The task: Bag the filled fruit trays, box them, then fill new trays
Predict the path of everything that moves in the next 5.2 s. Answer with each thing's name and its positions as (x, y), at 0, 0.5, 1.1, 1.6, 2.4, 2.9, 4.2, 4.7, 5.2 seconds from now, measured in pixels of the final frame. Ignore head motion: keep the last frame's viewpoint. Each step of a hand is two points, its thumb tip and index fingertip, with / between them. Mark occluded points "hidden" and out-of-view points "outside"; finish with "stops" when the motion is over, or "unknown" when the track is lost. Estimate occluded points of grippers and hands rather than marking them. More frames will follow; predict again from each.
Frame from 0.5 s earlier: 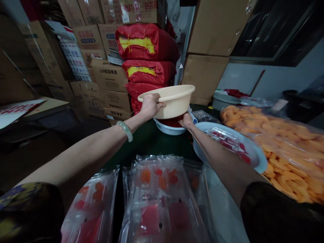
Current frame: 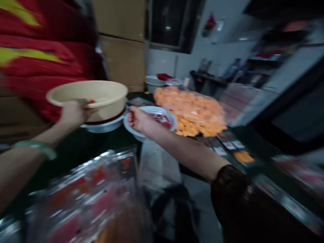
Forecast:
beige plastic basin: (89, 100) (105, 103) stops
filled clear fruit tray: (283, 205) (283, 205) (238, 231) outside outside outside outside hidden hidden
clear plastic bag: hidden (180, 201) (180, 201) (180, 201) (180, 201) (180, 201) (181, 198) (211, 240) (213, 206)

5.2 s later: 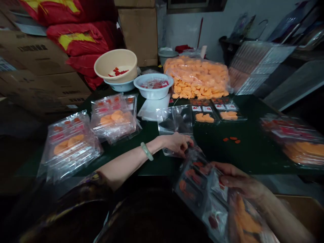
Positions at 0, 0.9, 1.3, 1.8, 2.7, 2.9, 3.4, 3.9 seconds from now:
filled clear fruit tray: (219, 206) (217, 202) (214, 198) (211, 188) (192, 179) (182, 180) (181, 174) (182, 153)
clear plastic bag: (175, 127) (176, 139) (177, 135) (178, 133) (181, 134) (180, 140) (182, 149) (183, 151)
left hand: (185, 158)/(180, 157) (180, 152)/(178, 155) (183, 156)/(185, 157) (182, 157)/(181, 161) (167, 148)/(166, 156) (167, 156)/(164, 165) (164, 165)/(159, 177) (161, 178)/(162, 187)
right hand: (223, 180)/(206, 171) (215, 183)/(206, 172) (213, 177)/(202, 159) (212, 173)/(200, 154) (205, 164)/(203, 151) (198, 168)/(202, 158) (202, 183)/(199, 171) (196, 191)/(201, 185)

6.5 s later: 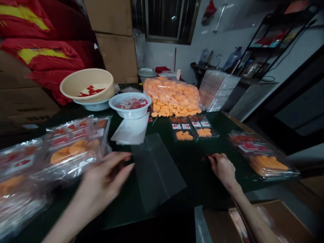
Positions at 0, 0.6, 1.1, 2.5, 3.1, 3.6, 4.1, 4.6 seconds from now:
filled clear fruit tray: (182, 129) (182, 129) (179, 147) (180, 144) (179, 143) (189, 143) (213, 222) outside
clear plastic bag: (157, 170) (157, 170) (157, 170) (157, 170) (157, 170) (157, 170) (154, 163) (157, 171)
left hand: (145, 160)/(145, 152) (178, 133)/(176, 128) (168, 138)/(166, 137) (169, 138)/(167, 137) (170, 145)/(173, 137) (168, 166)/(167, 160) (155, 191)/(156, 191) (155, 191)/(157, 194)
right hand: (211, 157)/(211, 158) (196, 143)/(193, 142) (199, 159)/(197, 158) (209, 143)/(208, 145) (188, 143)/(189, 146) (196, 144)/(201, 141) (220, 209)/(212, 195) outside/(192, 226)

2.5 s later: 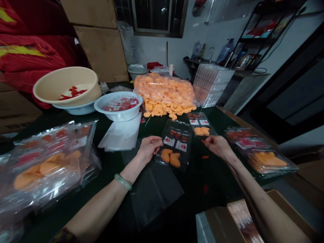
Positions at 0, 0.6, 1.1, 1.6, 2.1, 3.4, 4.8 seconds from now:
filled clear fruit tray: (175, 146) (175, 145) (183, 147) outside outside outside outside
clear plastic bag: (153, 186) (153, 186) (153, 186) (147, 173) (149, 183) (152, 167) outside
left hand: (162, 141)/(161, 140) (164, 148)/(167, 139) (162, 174)/(161, 167) (150, 204)/(151, 203) (148, 205)/(151, 208) (139, 196)/(139, 197) outside
right hand: (205, 143)/(205, 145) (184, 144)/(185, 148) (191, 147)/(197, 143) (222, 222)/(211, 203) outside outside/(179, 196) outside/(185, 234)

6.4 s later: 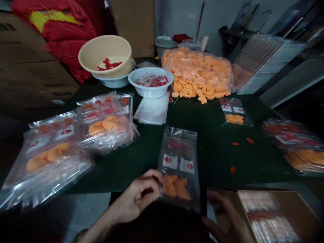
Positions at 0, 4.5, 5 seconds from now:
filled clear fruit tray: (178, 169) (185, 139) (184, 143)
clear plastic bag: (178, 166) (184, 140) (182, 145)
right hand: (200, 215)/(204, 190) (176, 154)/(177, 155) (180, 163)/(178, 166)

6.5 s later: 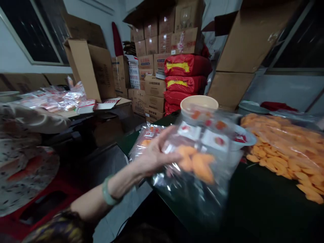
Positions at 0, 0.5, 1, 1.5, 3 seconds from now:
filled clear fruit tray: (200, 147) (154, 135) (177, 137) stops
clear plastic bag: (197, 162) (151, 141) (177, 140) stops
left hand: (183, 157)/(177, 130) (149, 137)/(147, 131) (217, 210)/(225, 202) outside (256, 230)/(241, 213)

